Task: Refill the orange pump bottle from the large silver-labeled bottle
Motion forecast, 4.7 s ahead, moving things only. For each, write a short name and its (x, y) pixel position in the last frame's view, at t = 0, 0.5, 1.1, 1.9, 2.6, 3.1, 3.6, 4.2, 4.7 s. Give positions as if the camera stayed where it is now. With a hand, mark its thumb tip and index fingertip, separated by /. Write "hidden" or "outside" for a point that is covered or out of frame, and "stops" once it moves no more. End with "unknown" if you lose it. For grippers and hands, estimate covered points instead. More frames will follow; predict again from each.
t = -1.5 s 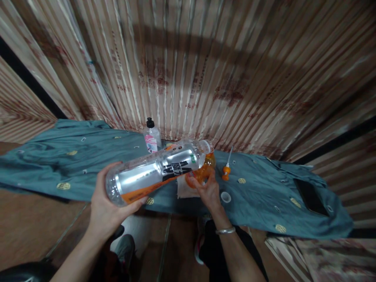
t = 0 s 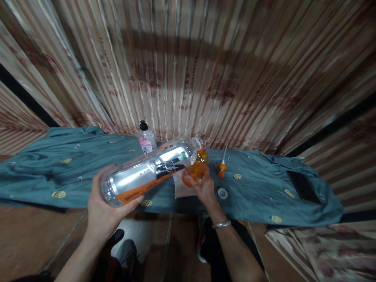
left hand: (143, 192)/(115, 167) (140, 192)/(111, 167) (139, 193)/(109, 168) stops

